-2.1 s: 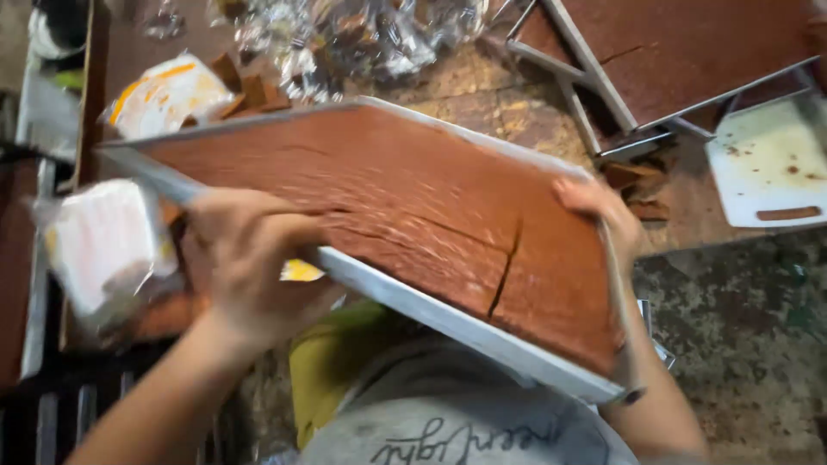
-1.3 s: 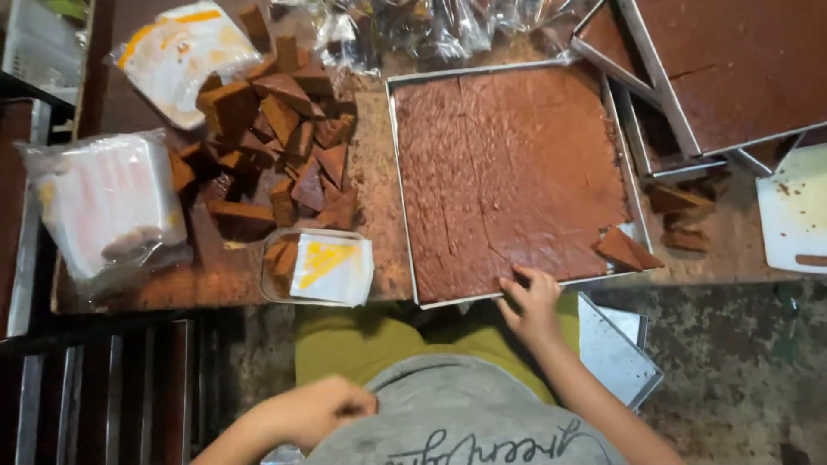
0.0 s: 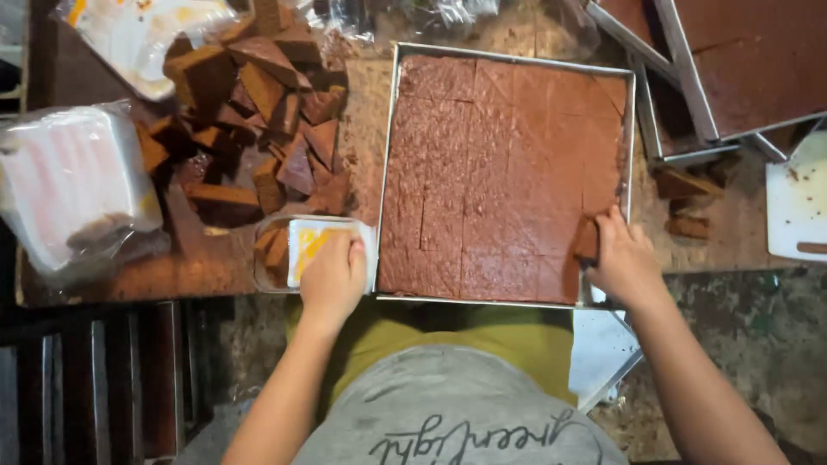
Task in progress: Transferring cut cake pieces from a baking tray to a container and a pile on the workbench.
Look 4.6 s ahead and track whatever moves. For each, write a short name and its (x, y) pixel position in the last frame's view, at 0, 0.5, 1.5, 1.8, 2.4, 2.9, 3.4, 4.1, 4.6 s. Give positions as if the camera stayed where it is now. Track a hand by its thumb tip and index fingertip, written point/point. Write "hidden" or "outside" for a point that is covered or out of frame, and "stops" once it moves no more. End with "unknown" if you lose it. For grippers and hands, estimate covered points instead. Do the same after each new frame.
triangular cake piece: hidden (593, 203) (578, 199) (576, 222) (361, 92) (361, 92) (361, 92) hidden hidden
triangular cake piece: hidden hidden hidden hidden hidden (589, 151) (563, 173) (360, 89) (360, 89)
triangular cake piece: hidden hidden hidden hidden hidden hidden hidden (551, 173) (493, 193)
triangular cake piece: hidden hidden hidden hidden hidden hidden hidden (519, 178) (460, 155)
left hand: (355, 253)/(352, 256) (355, 253)/(352, 253) (357, 253)/(351, 257) (356, 254)/(352, 256) (357, 253)/(354, 254) (360, 253)/(358, 252) (361, 252)/(358, 250) (365, 263)/(349, 258) (350, 277)/(349, 266)
right hand: (589, 272)/(599, 225) (568, 281)/(596, 242) (582, 235)/(586, 187) (584, 251)/(589, 213) (562, 182)/(586, 181) (577, 183)/(610, 139) (550, 199)/(582, 146) (534, 183)/(559, 174) (510, 209)/(506, 181)

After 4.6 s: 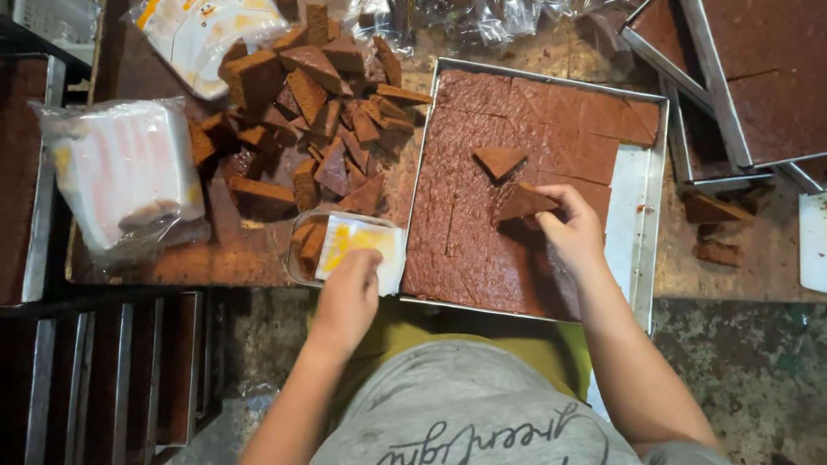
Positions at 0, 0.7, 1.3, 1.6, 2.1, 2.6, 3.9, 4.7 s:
triangular cake piece: (523, 201) (445, 260) (443, 257) hidden hidden hidden hidden hidden
triangular cake piece: (499, 161) (499, 161) (499, 161) (499, 161) (420, 245) hidden hidden hidden
triangular cake piece: hidden hidden hidden hidden (639, 114) (638, 118) (454, 255) hidden
clear plastic wrapper: (368, 252) (391, 253) (444, 261) hidden hidden hidden hidden hidden
clear plastic wrapper: hidden hidden hidden (369, 255) (404, 240) (314, 194) hidden hidden
clear plastic wrapper: hidden hidden hidden hidden hidden hidden (420, 259) (494, 249)
left hand: (379, 273)/(380, 262) (382, 272)/(398, 233) (430, 300)/(449, 284) (400, 288)/(394, 286) (409, 270)/(422, 224) (364, 256)/(373, 212) (419, 293)/(427, 237) (424, 276)/(433, 254)
right hand: (539, 218)/(538, 190) (465, 270)/(453, 259) (470, 271)/(449, 258) (507, 178)/(499, 129) (443, 278)/(424, 256) (604, 153)/(613, 127) (475, 260)/(463, 203) (519, 242)/(500, 192)

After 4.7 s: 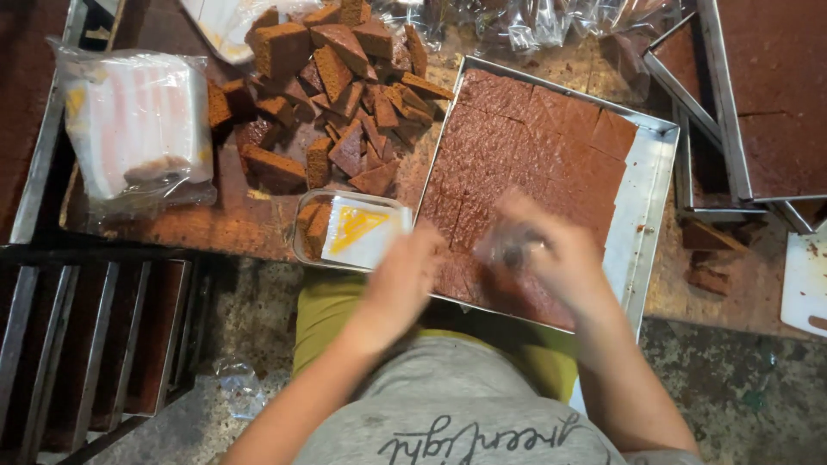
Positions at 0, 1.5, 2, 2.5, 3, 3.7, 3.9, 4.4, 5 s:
square metal baking tray of cake: (545, 196) (545, 196) (545, 196) (542, 200) (654, 266) (529, 185) (530, 187) (526, 198) (526, 198)
triangular cake piece: hidden (436, 228) (475, 255) hidden hidden hidden hidden hidden hidden
triangular cake piece: hidden hidden hidden hidden hidden hidden hidden (425, 228) (453, 232)
clear plastic wrapper: hidden (395, 243) (482, 273) hidden hidden hidden hidden hidden hidden
clear plastic wrapper: hidden hidden hidden hidden hidden hidden hidden (374, 232) (451, 232)
left hand: (430, 266)/(442, 244) (393, 257)/(406, 237) (439, 296)/(462, 276) (369, 300)/(364, 273) (368, 285)/(357, 260) (373, 279)/(359, 247) (392, 278)/(375, 241) (380, 244)/(385, 235) (437, 287)/(472, 263)
right hand: (529, 241)/(518, 190) (440, 245)/(458, 223) (503, 251)/(490, 228) (639, 255)/(640, 257) (749, 344)/(763, 318) (521, 319)/(532, 307) (502, 315)/(512, 312) (449, 232)/(437, 214) (464, 244)/(467, 218)

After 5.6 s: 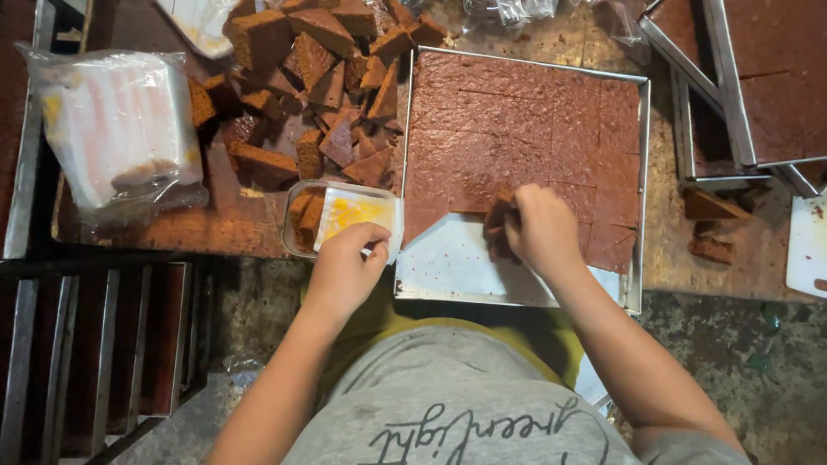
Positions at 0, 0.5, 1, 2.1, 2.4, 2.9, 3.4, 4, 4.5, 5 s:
triangular cake piece: (501, 213) (423, 194) hidden hidden hidden hidden hidden hidden hidden hidden
triangular cake piece: hidden hidden (497, 289) (562, 113) hidden hidden hidden hidden hidden hidden
triangular cake piece: hidden hidden hidden (515, 240) (510, 228) (543, 203) (525, 142) hidden hidden hidden
triangular cake piece: hidden hidden hidden hidden hidden hidden hidden hidden (555, 243) (579, 178)
clear plastic wrapper: (375, 230) (411, 181) (604, 112) hidden hidden hidden hidden hidden hidden hidden
clear plastic wrapper: hidden hidden (374, 225) (567, 140) hidden hidden hidden hidden hidden hidden
clear plastic wrapper: hidden hidden hidden hidden (375, 224) (411, 229) (535, 158) hidden hidden hidden
clear plastic wrapper: hidden hidden hidden hidden hidden hidden (374, 224) (427, 232) (556, 69) hidden
left hand: (387, 246)/(392, 239) (440, 247)/(460, 214) (393, 253)/(399, 241) (394, 250)/(399, 238) (390, 233)/(383, 236) (407, 242)/(419, 216) (394, 248)/(404, 230) (403, 249)/(424, 214) (390, 240)/(403, 230) (383, 250)/(390, 241)
right hand: (504, 220)/(511, 209) (462, 262)/(452, 233) (551, 221)/(548, 169) (587, 198)/(624, 152) (514, 273)/(496, 242) (555, 223)/(561, 206) (545, 231)/(538, 191) (496, 236)/(493, 202) (560, 230)/(539, 192) (584, 212)/(602, 193)

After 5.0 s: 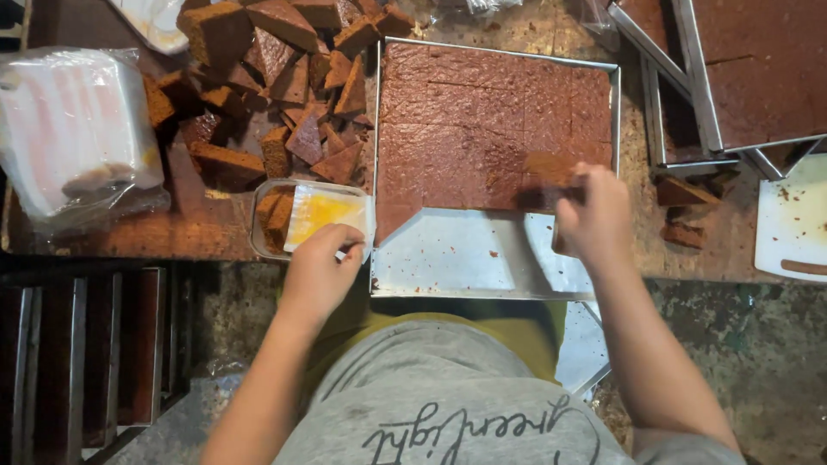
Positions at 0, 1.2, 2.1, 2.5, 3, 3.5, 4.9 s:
triangular cake piece: hidden hidden hidden (587, 234) (411, 220) hidden hidden
triangular cake piece: hidden hidden hidden (391, 222) (391, 222) (391, 222) (400, 262)
clear plastic wrapper: hidden (388, 235) (548, 169) hidden hidden hidden hidden
clear plastic wrapper: hidden hidden hidden (352, 238) (415, 217) hidden hidden
left hand: (358, 249)/(364, 240) (366, 252)/(377, 234) (368, 249)/(380, 227) (363, 244)/(365, 240) (441, 270)/(466, 237) (357, 246)/(356, 243) (347, 241)/(356, 230)
right hand: (558, 202)/(575, 183) (450, 239)/(446, 205) (562, 233)/(548, 203) (578, 246)/(586, 221) (449, 269)/(437, 250) (514, 259)/(508, 212) (409, 270)/(408, 250)

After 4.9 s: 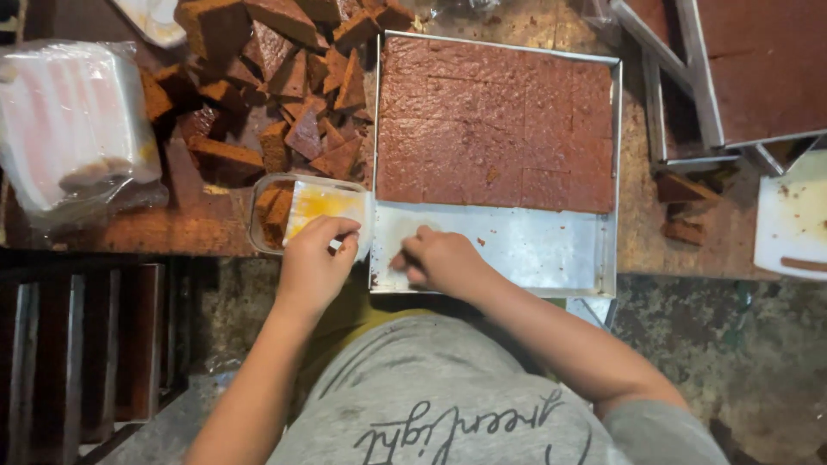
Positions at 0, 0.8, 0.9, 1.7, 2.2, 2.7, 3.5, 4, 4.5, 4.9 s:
triangular cake piece: (403, 261) (422, 193) (438, 205) hidden hidden hidden hidden hidden hidden hidden
triangular cake piece: hidden hidden hidden (434, 200) (403, 222) hidden hidden hidden hidden hidden
triangular cake piece: hidden hidden hidden (424, 214) (413, 233) (413, 233) (416, 215) hidden hidden hidden
triangular cake piece: hidden hidden hidden hidden hidden hidden (443, 184) (450, 186) (399, 197) hidden
triangular cake piece: hidden hidden hidden hidden hidden hidden hidden (446, 216) (466, 227) (466, 227)
clear plastic wrapper: (346, 230) (434, 200) (446, 228) hidden hidden hidden hidden hidden hidden hidden
clear plastic wrapper: hidden hidden hidden hidden hidden hidden hidden (347, 228) (390, 201) hidden
left hand: (350, 240)/(360, 228) (433, 270)/(461, 241) (419, 261)/(437, 245) (350, 221)/(354, 216) (375, 242)/(388, 197) (364, 248)/(365, 231) (418, 265)/(444, 238) (357, 239)/(359, 240) (428, 254)/(446, 219) (365, 251)/(361, 243)
right hand: (412, 270)/(412, 250) (449, 221)/(450, 197) (465, 223)/(447, 206) (448, 217)/(446, 181) (438, 235)/(417, 215) (473, 173)/(469, 123) (431, 243)/(413, 224) (439, 222)/(441, 198) (434, 257)/(422, 238) (518, 193)/(517, 144)

